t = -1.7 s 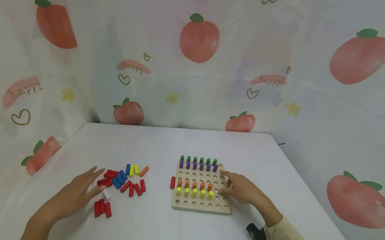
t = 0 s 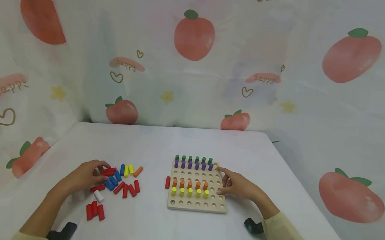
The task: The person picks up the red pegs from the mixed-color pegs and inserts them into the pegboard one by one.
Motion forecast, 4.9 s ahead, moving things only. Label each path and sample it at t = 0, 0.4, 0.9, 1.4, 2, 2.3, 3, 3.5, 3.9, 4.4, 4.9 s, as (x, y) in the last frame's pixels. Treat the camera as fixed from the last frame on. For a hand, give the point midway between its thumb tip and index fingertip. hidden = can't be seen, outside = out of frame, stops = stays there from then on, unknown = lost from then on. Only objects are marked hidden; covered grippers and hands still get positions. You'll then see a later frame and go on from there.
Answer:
red wooden peg: (108, 173) (106, 173) (100, 168) (98, 163) (118, 155) (140, 154) (172, 154) (179, 161) (179, 167) (178, 167) (175, 167)
left hand: (117, 174) (115, 174) (110, 170) (111, 165) (128, 159) (149, 156) (180, 157) (188, 164) (189, 169) (187, 169) (185, 168)

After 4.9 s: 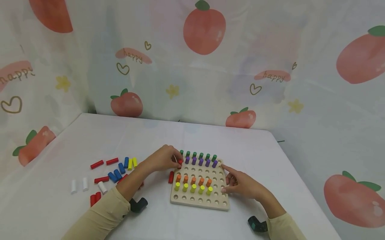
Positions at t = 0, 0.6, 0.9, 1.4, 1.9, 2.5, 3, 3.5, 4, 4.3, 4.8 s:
red wooden peg: (171, 177) (171, 177) (171, 177) (171, 177) (171, 177) (172, 177) (170, 175) (167, 163) (170, 155) (172, 153) (179, 149)
left hand: (189, 165) (189, 167) (188, 167) (188, 168) (184, 169) (180, 177) (179, 176) (175, 166) (177, 157) (180, 157) (188, 152)

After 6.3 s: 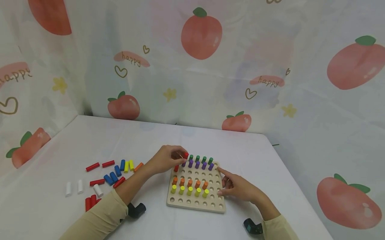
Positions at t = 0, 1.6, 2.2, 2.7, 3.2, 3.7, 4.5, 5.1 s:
red wooden peg: (185, 155) (184, 160) (184, 163) (184, 165) stops
left hand: (194, 158) (192, 162) (192, 165) (192, 168) stops

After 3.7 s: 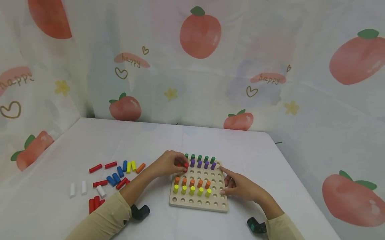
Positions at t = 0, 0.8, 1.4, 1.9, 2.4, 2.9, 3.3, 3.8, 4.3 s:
left hand: (194, 168) (194, 168) (194, 169) (194, 170) (194, 170) (186, 165) (168, 177) (138, 188) (112, 183)

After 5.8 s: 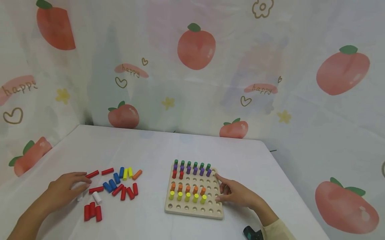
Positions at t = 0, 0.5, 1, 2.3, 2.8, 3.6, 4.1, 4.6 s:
red wooden peg: (93, 174) (93, 174) (91, 176) (105, 164) (141, 155) (176, 157) (184, 161) (187, 165)
left hand: (99, 184) (99, 184) (96, 181) (116, 167) (150, 157) (185, 160) (193, 163) (196, 168)

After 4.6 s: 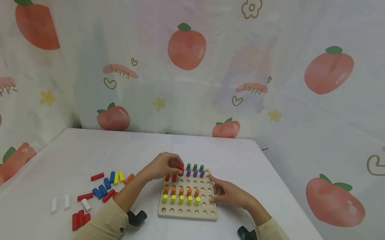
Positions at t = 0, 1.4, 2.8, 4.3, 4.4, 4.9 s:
red wooden peg: (180, 167) (182, 176) stops
red wooden peg: (97, 177) (97, 177) (97, 177) (98, 174) (97, 175) (87, 168)
left hand: (190, 169) (190, 178) (158, 180) (104, 184) (103, 185) (97, 174)

